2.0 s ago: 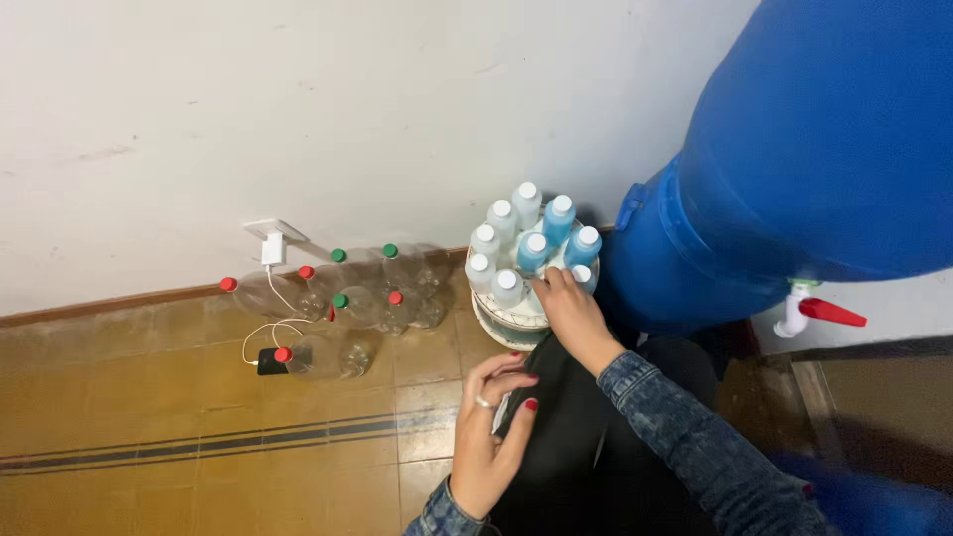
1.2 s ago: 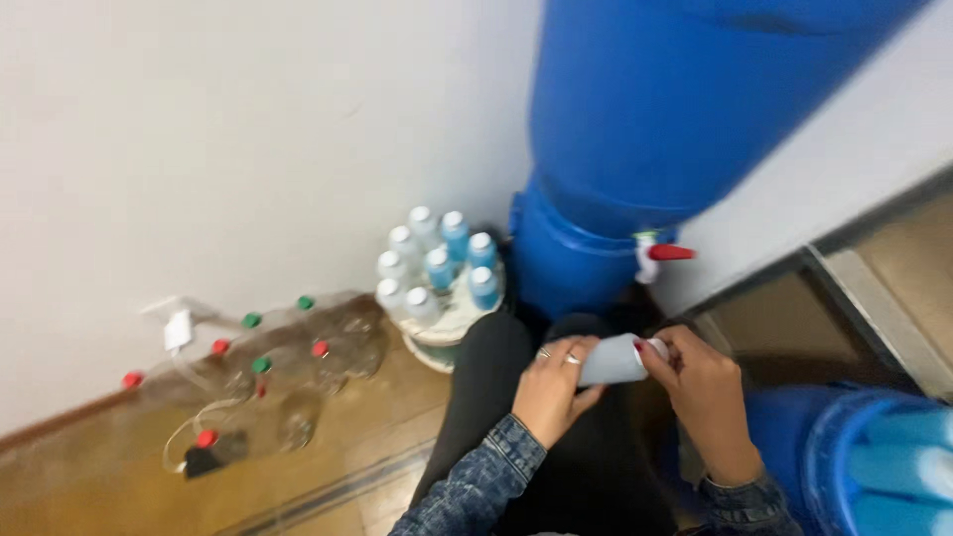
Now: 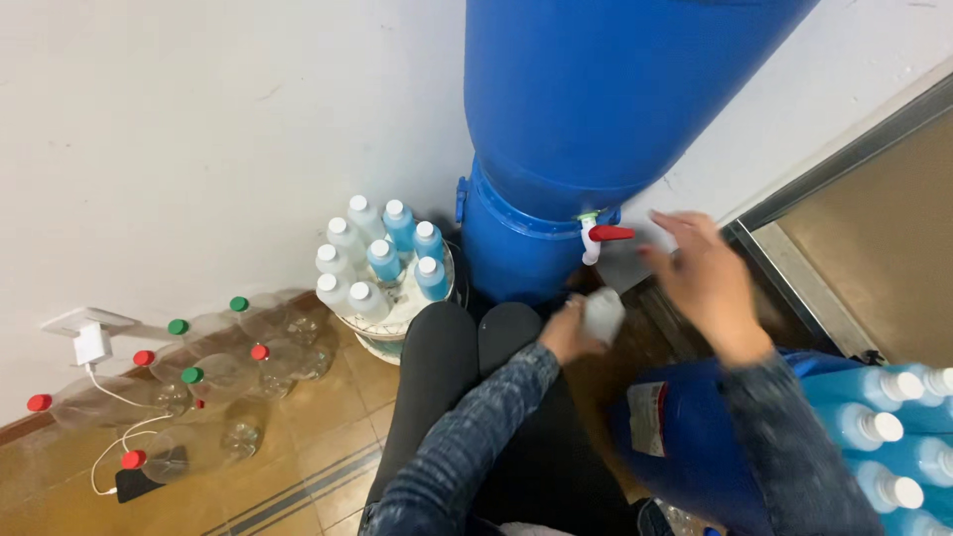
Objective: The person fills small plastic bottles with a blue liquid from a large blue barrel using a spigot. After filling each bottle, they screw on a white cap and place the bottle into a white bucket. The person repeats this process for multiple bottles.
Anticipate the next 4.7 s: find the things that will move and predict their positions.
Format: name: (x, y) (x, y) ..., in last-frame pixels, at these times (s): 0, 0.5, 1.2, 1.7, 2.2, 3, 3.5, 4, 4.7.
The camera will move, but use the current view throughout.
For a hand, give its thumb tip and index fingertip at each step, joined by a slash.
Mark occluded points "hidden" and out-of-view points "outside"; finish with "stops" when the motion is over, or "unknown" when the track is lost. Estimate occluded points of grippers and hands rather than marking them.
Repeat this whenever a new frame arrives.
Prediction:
small translucent plastic bottle: (602, 317) (581, 278) stops
left hand: (608, 352)/(584, 301) (583, 301)/(564, 273) (578, 295)/(559, 265) (580, 294)/(562, 265) (583, 296)/(564, 268) stops
right hand: (649, 247)/(655, 220) (601, 246)/(624, 234) (586, 238)/(612, 255) (594, 240)/(624, 253) stops

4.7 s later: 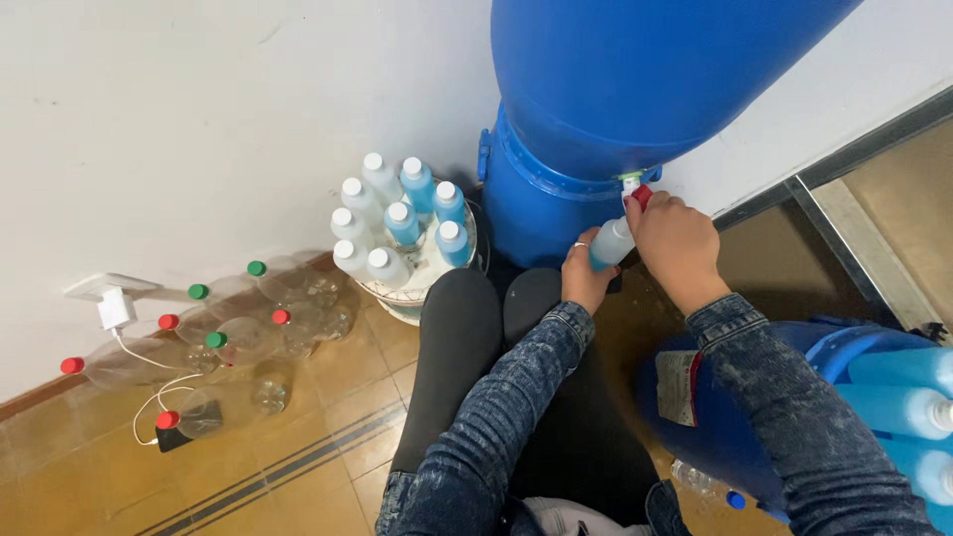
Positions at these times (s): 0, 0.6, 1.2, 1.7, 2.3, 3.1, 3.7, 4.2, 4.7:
right hand: (627, 200)/(658, 219) (627, 202)/(662, 217) (633, 215)/(664, 210) (638, 216)/(666, 213) (647, 211)/(665, 216) (653, 186)/(665, 207) (673, 220)/(655, 190) (618, 358)/(631, 324) (654, 323)/(619, 322)

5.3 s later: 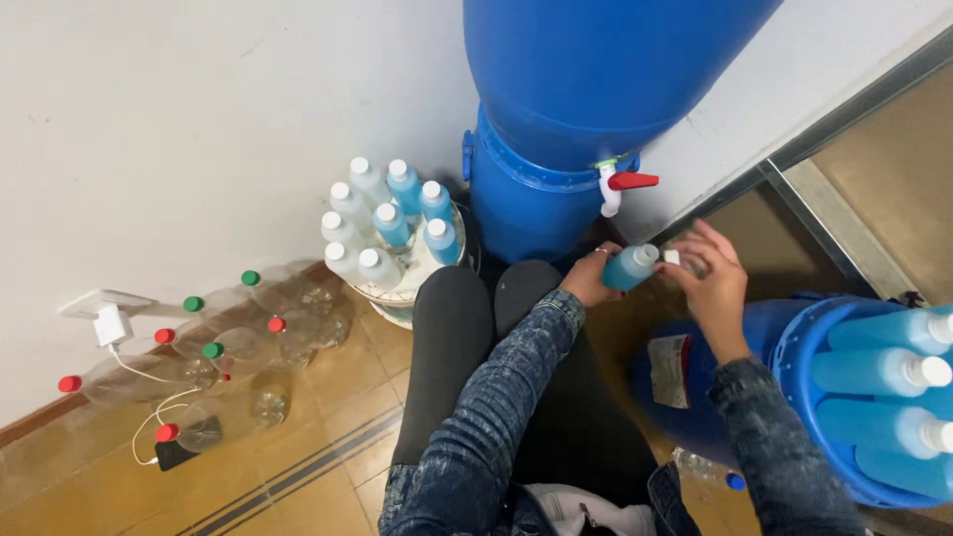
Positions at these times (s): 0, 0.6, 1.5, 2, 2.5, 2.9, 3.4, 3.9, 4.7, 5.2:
small translucent plastic bottle: (628, 268) (629, 270) (628, 269) (627, 266) (630, 263) (630, 265) (633, 272) (531, 250) (417, 285) (418, 272)
white bottle cap: (672, 258) (653, 259) (652, 258) (652, 256) (651, 254) (654, 252) (659, 262) (510, 232) (406, 274) (409, 260)
left hand: (623, 293)/(624, 249) (626, 295)/(629, 250) (622, 290)/(627, 248) (624, 287)/(627, 243) (628, 286)/(630, 243) (623, 285)/(629, 242) (626, 289)/(635, 246) (556, 273)/(513, 221) (438, 293)/(395, 270) (434, 284)/(395, 264)
right hand: (657, 267)/(674, 246) (661, 263)/(643, 247) (653, 265)/(646, 254) (633, 259)/(667, 256) (648, 244)/(683, 266) (641, 258)/(672, 260) (641, 258)/(675, 275) (600, 282)/(584, 298) (549, 255)/(524, 277) (534, 260)/(517, 283)

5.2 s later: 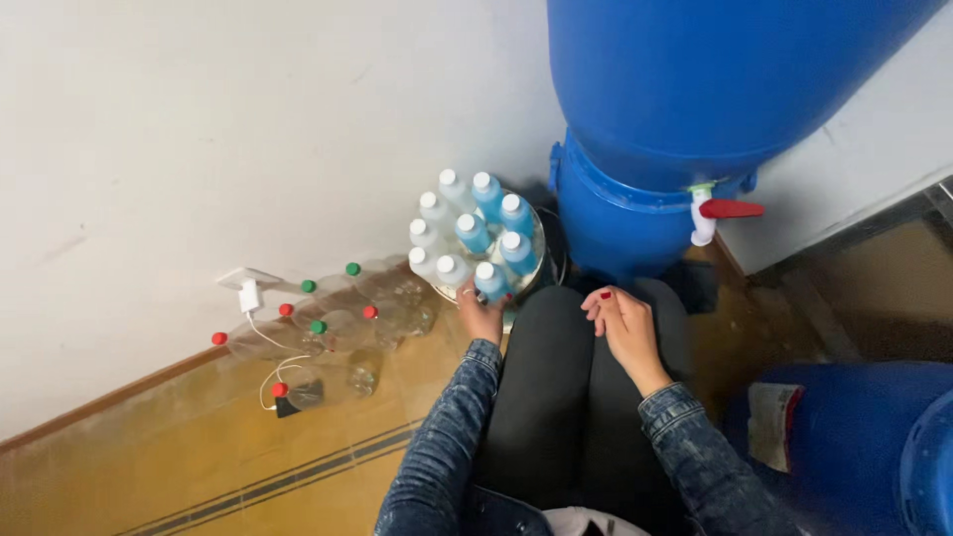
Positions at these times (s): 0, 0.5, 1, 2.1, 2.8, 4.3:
small translucent plastic bottle: (454, 274) (454, 274) (454, 274) (454, 274) (454, 274) (669, 366)
white bottle cap: (445, 264) (445, 264) (445, 264) hidden hidden (715, 364)
left hand: (509, 295)/(475, 272) (514, 298)/(482, 286) (490, 302)/(474, 299) (492, 275)/(477, 260) (471, 278)/(449, 254) (653, 385)/(667, 339)
right hand: (607, 287)/(587, 308) (602, 290)/(584, 312) (596, 290)/(580, 312) (589, 294)/(576, 318) (588, 294)/(575, 318) (711, 370)/(698, 350)

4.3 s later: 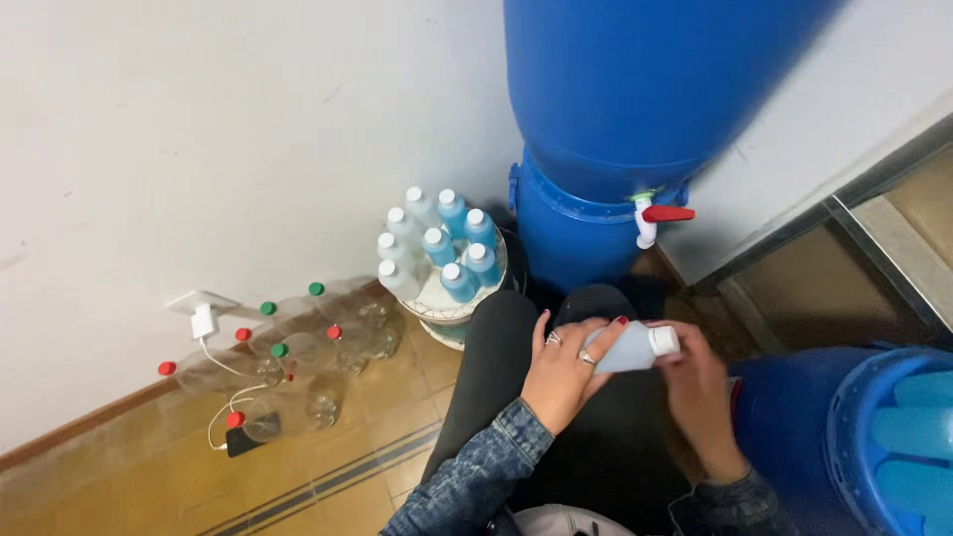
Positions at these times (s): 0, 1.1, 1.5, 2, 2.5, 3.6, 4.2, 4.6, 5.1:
small translucent plastic bottle: (625, 348) (677, 398) (644, 276) (635, 255) stops
red spigot handle: (669, 214) (669, 214) (660, 209) (657, 211) (651, 207) stops
left hand: (613, 370)/(622, 324) (668, 416)/(697, 369) (664, 297)/(636, 263) (655, 271)/(625, 238) (649, 268)/(626, 238) (652, 275)/(623, 238) (643, 272)/(622, 236) (639, 266)/(620, 235) (645, 276)/(623, 234)
right hand: (662, 351)/(649, 335) (858, 286)/(757, 307) (660, 231)/(672, 199) (650, 220)/(675, 211) (639, 214)/(671, 231) (642, 204)/(669, 233) (639, 210)/(668, 236) stops

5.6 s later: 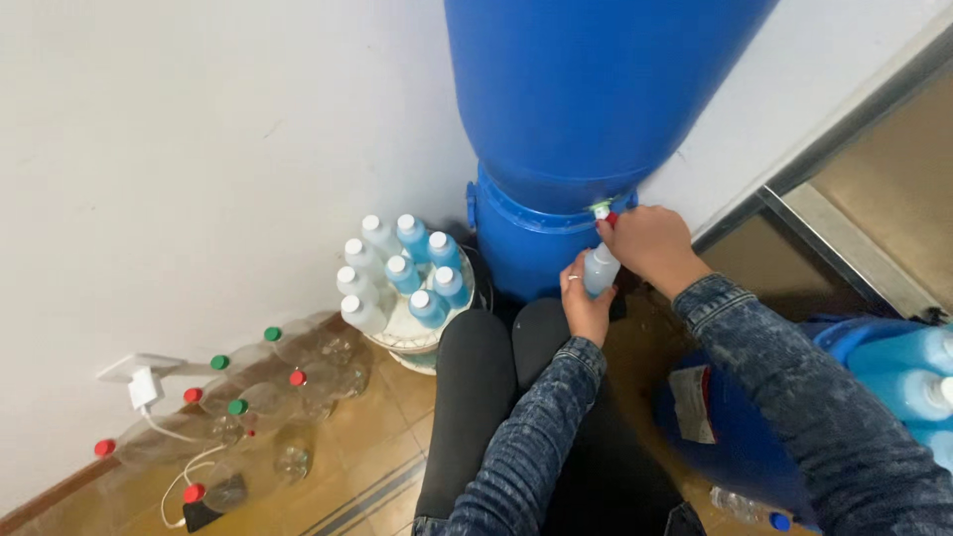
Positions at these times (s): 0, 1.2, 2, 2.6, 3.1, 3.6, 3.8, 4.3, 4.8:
right hand: (601, 224)/(628, 245) (601, 224)/(631, 243) (603, 240)/(635, 247) (624, 245)/(645, 246) (643, 235)/(649, 235) (632, 218)/(631, 222) (635, 219)/(632, 222) (633, 220)/(629, 222) (671, 252)/(644, 221)

